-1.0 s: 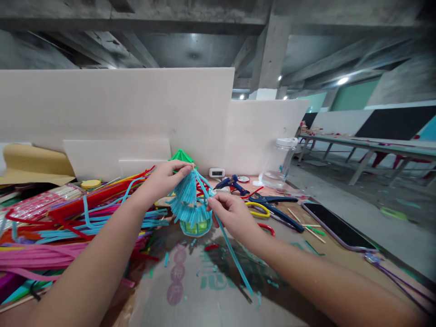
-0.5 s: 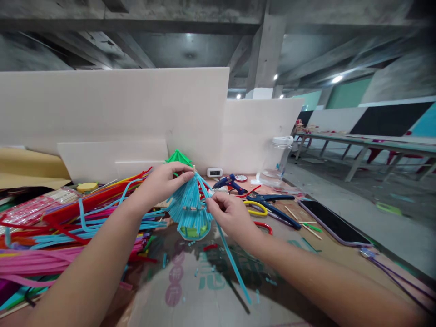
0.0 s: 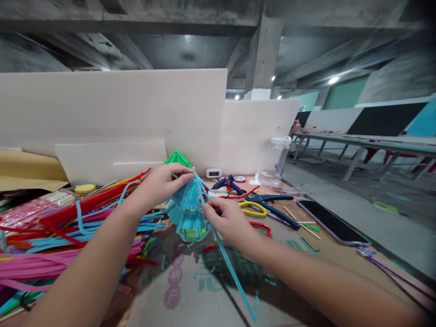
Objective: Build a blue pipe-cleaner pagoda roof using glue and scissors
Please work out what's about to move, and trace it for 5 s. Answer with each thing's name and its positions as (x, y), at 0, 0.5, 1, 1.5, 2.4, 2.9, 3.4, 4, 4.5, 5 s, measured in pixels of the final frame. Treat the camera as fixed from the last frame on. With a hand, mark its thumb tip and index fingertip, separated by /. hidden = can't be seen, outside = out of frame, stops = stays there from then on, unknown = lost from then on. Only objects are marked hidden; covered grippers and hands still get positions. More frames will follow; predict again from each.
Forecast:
long blue pipe cleaner: (230, 268) (229, 257) (233, 250) (234, 250) (202, 256) (212, 255) (210, 256) (208, 255) (209, 256) (204, 255)
left hand: (194, 174)/(196, 176) (196, 176)/(197, 176) (196, 176)/(197, 177) (196, 176)/(197, 177) (191, 174)/(193, 175) (192, 175)/(195, 174) (195, 176)/(197, 176) (194, 178)/(193, 173) (197, 183)/(193, 174) (197, 181)/(194, 175)
right hand: (204, 205)/(210, 219) (203, 204)/(208, 217) (203, 205)/(207, 214) (203, 203)/(209, 214) (198, 213)/(200, 226) (196, 214)/(196, 228) stops

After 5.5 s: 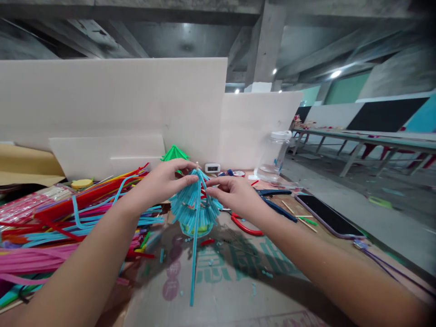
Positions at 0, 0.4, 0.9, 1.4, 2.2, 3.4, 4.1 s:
right hand: (205, 189)/(201, 190) (202, 189)/(200, 187) (204, 187)/(201, 188) (228, 166)/(233, 175) (207, 196)/(197, 189) (208, 192)/(217, 196) (207, 195)/(215, 202)

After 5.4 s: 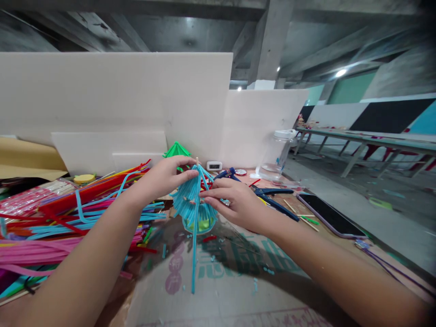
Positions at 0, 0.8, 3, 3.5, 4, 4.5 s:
blue pipe-cleaner pagoda: (196, 201) (196, 200) (205, 191) stops
long blue pipe cleaner: (195, 243) (196, 242) (201, 232) (200, 236) (201, 238) (196, 241)
scissors with red and yellow handles: hidden hidden (263, 205) (257, 209) stops
left hand: (199, 172)/(200, 165) (199, 171)/(200, 166) (199, 189)/(206, 161) (199, 192)/(209, 164) stops
right hand: (207, 200)/(199, 200) (207, 197)/(197, 195) (263, 218)/(252, 205) (258, 223)/(251, 214) (255, 224)/(247, 213) (256, 218)/(241, 212)

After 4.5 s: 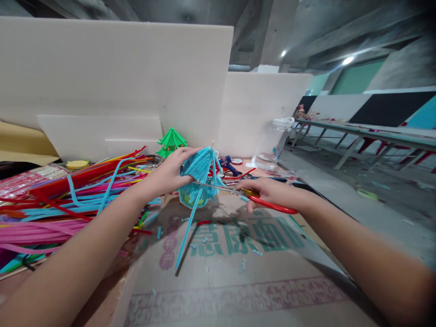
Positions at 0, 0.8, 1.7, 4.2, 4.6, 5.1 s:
blue pipe-cleaner pagoda: (200, 178) hidden (189, 175) (186, 177) (189, 180) (185, 179)
long blue pipe cleaner: (189, 223) (220, 224) stops
scissors with red and yellow handles: (247, 195) (240, 206) stops
dark blue hot glue gun: (229, 166) (229, 166) (229, 166) (239, 143) (246, 136) (243, 138)
right hand: (248, 202)/(234, 197) (245, 209)/(232, 203) (220, 206)/(208, 201) (229, 151)/(228, 152) (231, 147)/(231, 147) (230, 148)/(226, 150)

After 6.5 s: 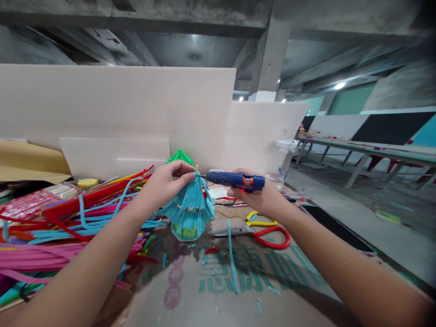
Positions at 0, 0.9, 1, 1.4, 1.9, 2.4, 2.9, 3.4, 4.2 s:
dark blue hot glue gun: (236, 181) (236, 181) (236, 181) (236, 181) (236, 182) (233, 184) (233, 184) (232, 188) (231, 194)
right hand: (225, 192)/(228, 183) (224, 193)/(229, 186) (223, 193)/(230, 187) (223, 193)/(229, 187) (224, 193)/(228, 186) (224, 194)/(226, 187) (223, 197)/(226, 187) (223, 201)/(224, 189) (224, 210)/(225, 197)

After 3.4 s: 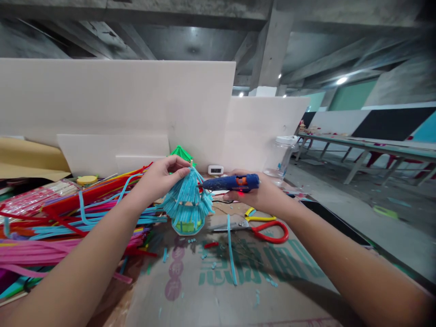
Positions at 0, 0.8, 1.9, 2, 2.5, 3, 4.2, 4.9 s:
dark blue hot glue gun: (231, 183) (230, 189) (232, 190) (231, 191) (230, 193) (230, 193) (231, 186) (232, 182)
right hand: (222, 197)/(223, 185) (224, 205)/(224, 193) (227, 207)/(223, 192) (227, 207)/(222, 191) (225, 209)/(220, 189) (226, 209)/(221, 189) (225, 200)/(224, 183) (224, 196)/(226, 182)

